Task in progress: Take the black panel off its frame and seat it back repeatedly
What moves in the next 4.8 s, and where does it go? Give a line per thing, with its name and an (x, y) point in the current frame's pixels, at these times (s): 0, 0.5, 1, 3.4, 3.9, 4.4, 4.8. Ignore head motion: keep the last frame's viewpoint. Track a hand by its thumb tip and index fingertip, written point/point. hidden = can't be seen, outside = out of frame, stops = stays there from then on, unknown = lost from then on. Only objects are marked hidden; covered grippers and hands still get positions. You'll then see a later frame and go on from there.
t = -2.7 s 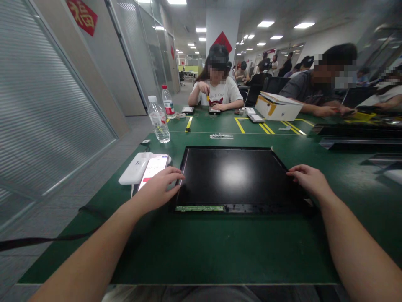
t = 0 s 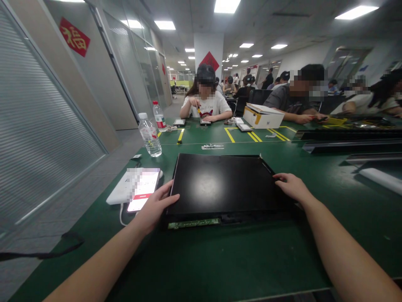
thin black display panel: (224, 182) (224, 181) (225, 175) hidden hidden (297, 162) (296, 162)
left hand: (182, 194)/(182, 179) (181, 193)/(181, 176) (179, 193)/(179, 172) (190, 214)/(194, 200) stops
right hand: (276, 182)/(272, 178) (277, 181)/(272, 176) (277, 173)/(276, 175) unknown

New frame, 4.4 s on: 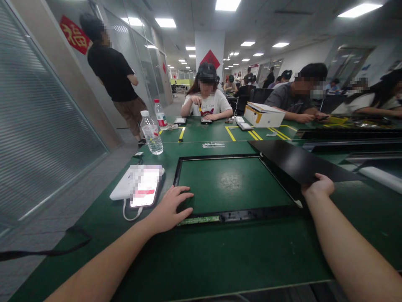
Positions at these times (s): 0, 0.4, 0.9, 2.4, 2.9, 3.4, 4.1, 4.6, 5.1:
thin black display panel: (298, 160) (296, 160) (296, 160) hidden (275, 156) (266, 158) (235, 170) (216, 172) (216, 175)
left hand: (192, 209)/(196, 197) (192, 209)/(196, 197) (191, 209)/(197, 196) (193, 225)/(201, 199) (192, 213)/(198, 194) (184, 191)/(185, 177) (161, 177)/(174, 167) (153, 177)/(158, 168) (164, 180)/(169, 165)

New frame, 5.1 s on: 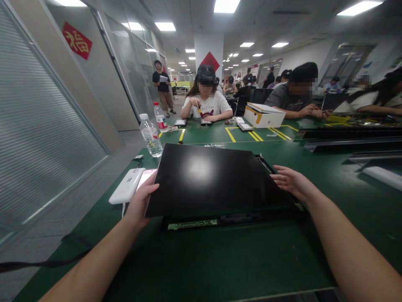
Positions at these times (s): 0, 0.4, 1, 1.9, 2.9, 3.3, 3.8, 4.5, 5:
thin black display panel: (215, 177) (216, 178) (220, 181) (221, 182) stops
left hand: (162, 183)/(168, 168) (167, 185)/(170, 170) (171, 184)/(171, 172) (172, 183)/(171, 173) (178, 186)/(178, 176) (177, 184)/(179, 177) (180, 185)/(180, 176) (176, 188)/(179, 176) (177, 190)/(177, 176)
right hand: (276, 173)/(272, 166) (277, 170)/(276, 162) (277, 171)/(276, 165) (279, 170)/(277, 168) (279, 171)/(278, 169) (280, 171)/(278, 170) (280, 172)/(278, 170) (280, 174)/(278, 172) (280, 175)/(276, 174)

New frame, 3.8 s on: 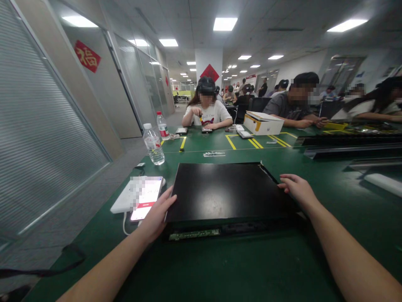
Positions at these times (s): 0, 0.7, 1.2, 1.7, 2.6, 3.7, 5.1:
left hand: (182, 194)/(181, 184) (178, 197)/(181, 184) (179, 198)/(179, 184) (180, 198)/(181, 184) (183, 200)/(181, 186) (181, 205)/(180, 192) (181, 206)/(181, 196)

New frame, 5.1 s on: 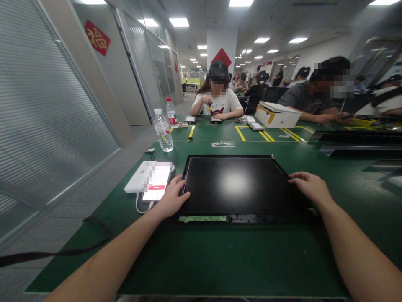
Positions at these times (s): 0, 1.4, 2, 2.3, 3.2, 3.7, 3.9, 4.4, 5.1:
left hand: (188, 192)/(188, 182) (187, 212)/(201, 201) (188, 211)/(201, 206) (191, 203)/(195, 190) (181, 192)/(185, 179) (180, 192)/(187, 176) (179, 192)/(187, 177) (180, 193)/(185, 178) (181, 190)/(189, 178)

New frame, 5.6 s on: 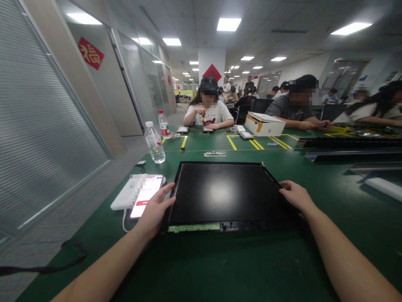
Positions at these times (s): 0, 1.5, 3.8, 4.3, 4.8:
thin black display panel: (227, 191) (226, 192) (294, 168) (300, 169) (305, 170)
left hand: (175, 197)/(175, 183) (185, 199)/(182, 184) (195, 240)/(204, 209) (195, 231)/(204, 212) (197, 230)/(205, 214)
right hand: (281, 190)/(278, 186) (279, 190)/(277, 186) (322, 176)/(324, 176) unknown

